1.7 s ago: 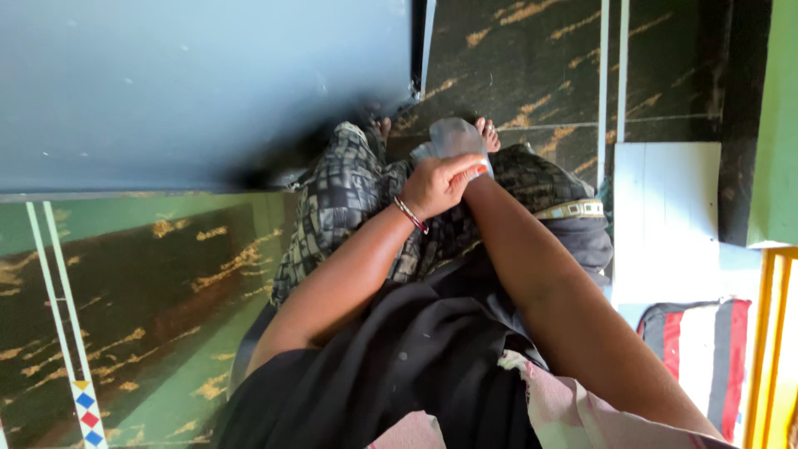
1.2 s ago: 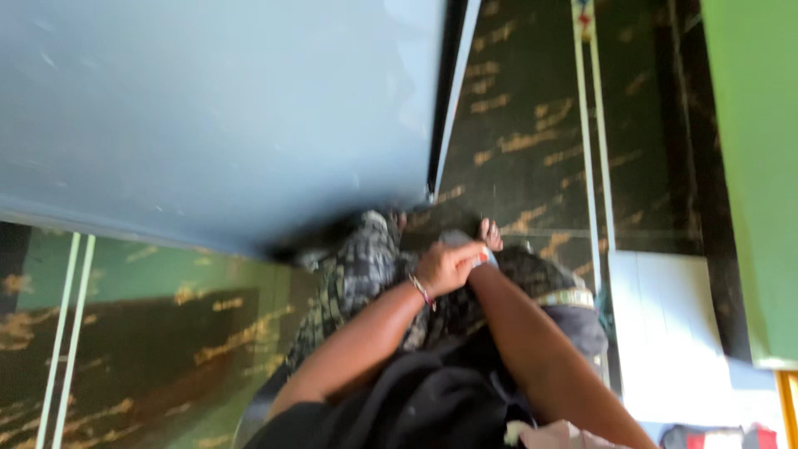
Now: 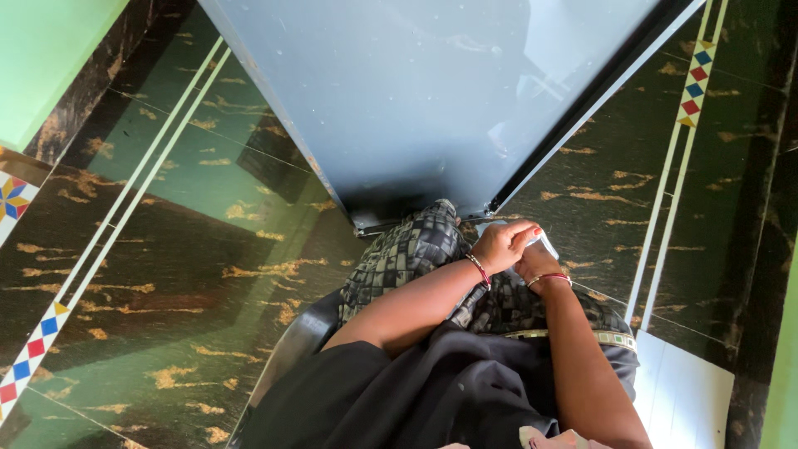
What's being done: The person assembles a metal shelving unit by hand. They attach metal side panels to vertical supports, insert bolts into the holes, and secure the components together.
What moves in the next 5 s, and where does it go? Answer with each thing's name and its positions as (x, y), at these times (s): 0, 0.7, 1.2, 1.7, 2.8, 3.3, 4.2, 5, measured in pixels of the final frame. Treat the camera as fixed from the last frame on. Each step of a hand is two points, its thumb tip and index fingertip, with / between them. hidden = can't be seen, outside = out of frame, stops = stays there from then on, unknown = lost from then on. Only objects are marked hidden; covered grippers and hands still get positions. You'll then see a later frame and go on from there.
grey metal shelving unit: (430, 94) (430, 94) (430, 94) (430, 94) (430, 94) (430, 94) (479, 81) (512, 76)
small clear plastic bag: (530, 243) (535, 240) (525, 235) (522, 229) (639, 311) outside stops
left hand: (535, 231)/(539, 226) (532, 224)/(533, 221) (514, 211)/(519, 209) (512, 202)/(515, 202) (503, 222)/(507, 212) (503, 222)/(505, 211) (311, 94)/(265, 50) (327, 90)/(321, 115)
right hand: (516, 253)/(514, 246) (519, 241)/(513, 247) (543, 233)/(525, 227) (566, 230)/(545, 231) (666, 319)/(672, 319) (682, 324)/(682, 321) (693, 81)/(711, 90) (775, 83)/(753, 109)

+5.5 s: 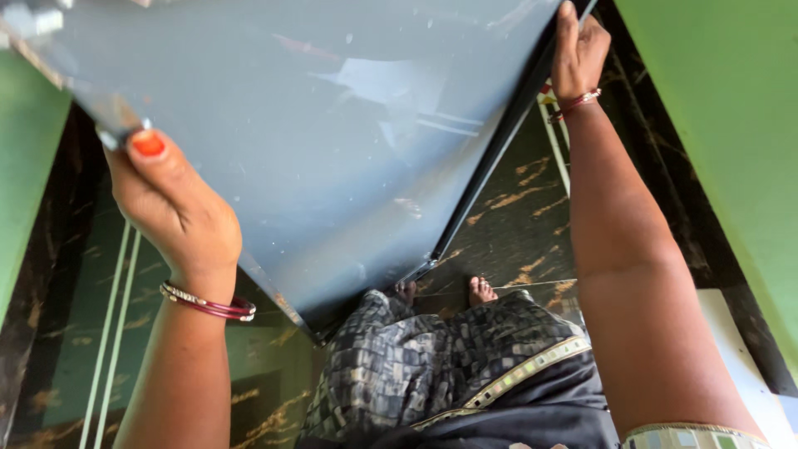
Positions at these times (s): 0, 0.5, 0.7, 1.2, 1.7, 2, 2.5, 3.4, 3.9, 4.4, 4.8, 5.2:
grey metal shelving unit: (330, 131) (345, 129) (362, 124) (311, 102) (317, 101) (351, 109) (356, 120) (340, 148) (346, 153) (340, 137) (342, 138) (346, 128)
left hand: (147, 139)/(172, 147) (311, 12)/outside outside outside (489, 2)/outside (338, 218)/(325, 194) (383, 272)/(366, 262) (399, 251)/(382, 245) (410, 242)/(393, 236) (414, 225)/(398, 219) (431, 207)/(413, 206) (438, 197)/(417, 198)
right hand: (569, 7)/(568, 41) (583, 38)/(579, 50) (545, 97)/(534, 106) (460, 138)/(459, 144) (378, 149)/(387, 141) (395, 164)/(404, 172) (394, 165)/(408, 180) (465, 84)/(477, 119) (500, 64)/(523, 108) (518, 39)/(538, 81) (547, 12)/(561, 50) outside/(581, 42)

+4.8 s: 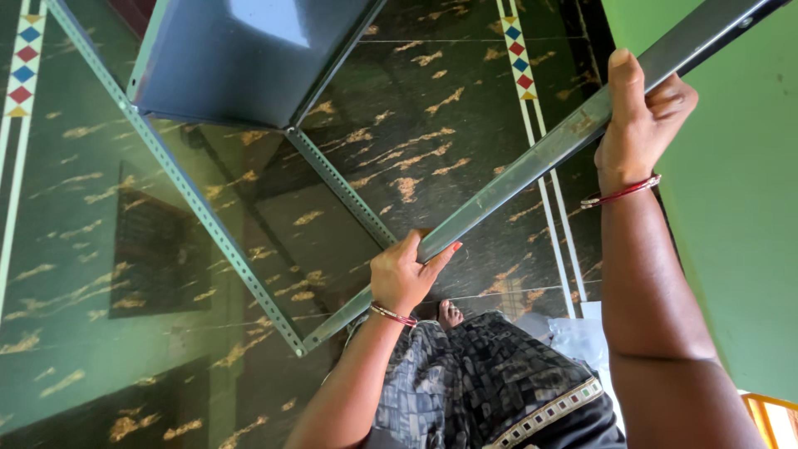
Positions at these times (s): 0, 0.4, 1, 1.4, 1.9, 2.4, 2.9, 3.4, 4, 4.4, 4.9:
grey metal shelving unit: (349, 143) (358, 130) (357, 128) (360, 133) (375, 128) (398, 151) (385, 203) stops
handful of nuts and bolts: hidden hidden hidden hidden hidden (518, 271) (529, 294) (443, 318) (441, 309) stops
left hand: (457, 241)/(433, 236) (465, 231)/(438, 227) (480, 202)/(441, 214) (480, 204)/(441, 207) (455, 232)/(419, 228) (445, 222)/(414, 206) (388, 293)/(374, 263) (302, 319)/(289, 297) (304, 279)/(292, 262) (299, 277)/(289, 259) (296, 269)/(287, 253)
right hand: (627, 53)/(629, 96) (638, 40)/(645, 89) (650, 18)/(645, 52) (631, 68)/(628, 89) (582, 149)/(571, 155) (522, 245)/(520, 254) (532, 277)/(527, 275) (445, 298)/(436, 294) (442, 294)/(437, 287) stops

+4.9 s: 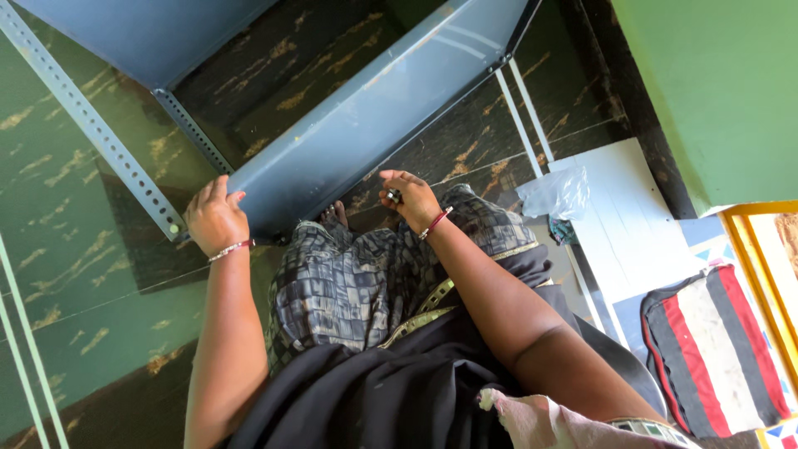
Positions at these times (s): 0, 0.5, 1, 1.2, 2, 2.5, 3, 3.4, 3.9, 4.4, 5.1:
handful of nuts and bolts: (394, 196) (365, 182) (348, 235) (342, 237) (267, 202) (284, 193) (298, 174) (311, 156) hidden hidden (309, 146)
silver bolt with nut: hidden hidden hidden hidden (248, 202) (163, 209) (249, 187) (285, 135) (285, 137) (298, 120) (281, 127)
left hand: (240, 194)/(224, 179) (283, 206)/(265, 190) (343, 262)/(331, 230) (336, 252)/(328, 229) (234, 204)/(232, 199) (166, 209)/(173, 205) (247, 187)/(235, 180) (281, 144)/(269, 133) (275, 142)/(262, 131) (289, 135)/(252, 119) (270, 134)/(258, 121)
right hand: (389, 180)/(383, 176) (369, 185)/(356, 172) (360, 219)/(335, 211) (353, 217)/(326, 214) (261, 190)/(249, 187) (272, 180)/(263, 184) (269, 181)/(261, 180) (302, 130)/(291, 130) (299, 122)/(288, 118) (307, 128)/(295, 117) (302, 123)/(289, 121)

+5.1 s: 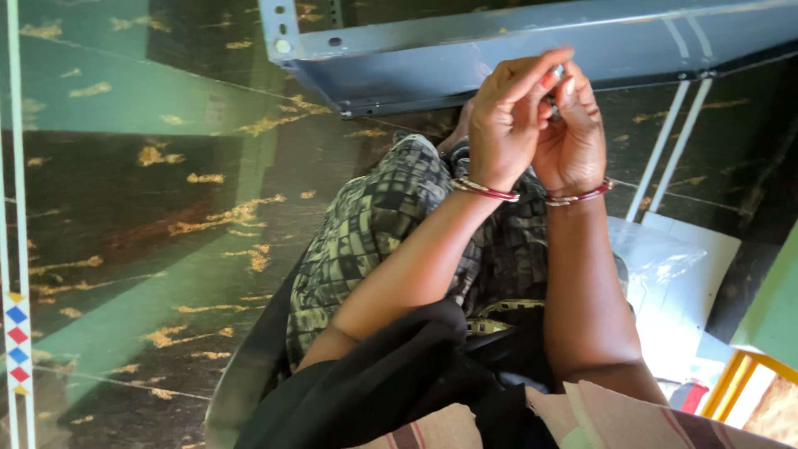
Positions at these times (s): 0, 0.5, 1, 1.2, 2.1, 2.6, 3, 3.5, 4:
handful of nuts and bolts: (554, 110) (543, 115) (546, 125) hidden hidden hidden hidden hidden hidden
silver bolt with nut: (557, 72) (547, 77) (554, 89) (551, 92) (534, 89) (536, 112) (522, 94) (526, 101) (515, 100)
left hand: (550, 77)/(553, 53) (542, 86)/(551, 65) (551, 98)/(559, 69) (551, 97)/(556, 74) (555, 98)/(539, 78) (534, 73)/(509, 107) (515, 85)/(535, 60) (532, 86)/(515, 83) (516, 60)/(502, 120)
right hand: (573, 82)/(558, 67) (562, 89)/(552, 72) (564, 101)/(554, 89) (564, 102)/(552, 89) (545, 103)/(539, 89) (527, 107)/(522, 96) (539, 99)/(532, 87) (531, 101)/(529, 88) (526, 103)/(527, 90)

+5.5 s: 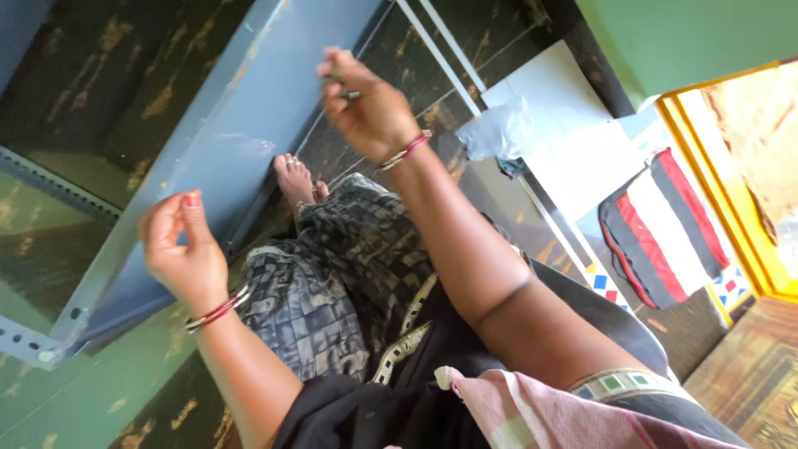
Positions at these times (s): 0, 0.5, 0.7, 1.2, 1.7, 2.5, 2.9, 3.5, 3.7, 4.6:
handful of nuts and bolts: (347, 91) (298, 123) (281, 141) (274, 156) hidden hidden hidden hidden hidden hidden
silver bolt with nut: hidden hidden hidden hidden (258, 171) (246, 177) (233, 185) (234, 186) (232, 189) (227, 187)
left hand: (189, 196)/(188, 195) (280, 178)/(265, 162) (300, 175)/(273, 156) (216, 166)/(211, 161) (259, 177)/(250, 165) (258, 188)/(236, 180) (238, 188)/(218, 180) (238, 191)/(219, 181) (236, 192)/(216, 180) (226, 190)/(184, 163)
right hand: (342, 59)/(327, 57) (340, 68)/(275, 89) (328, 83)/(252, 111) (279, 139)/(255, 137) (273, 148)/(260, 162) (260, 166)/(247, 164) (251, 176)/(244, 176) stops

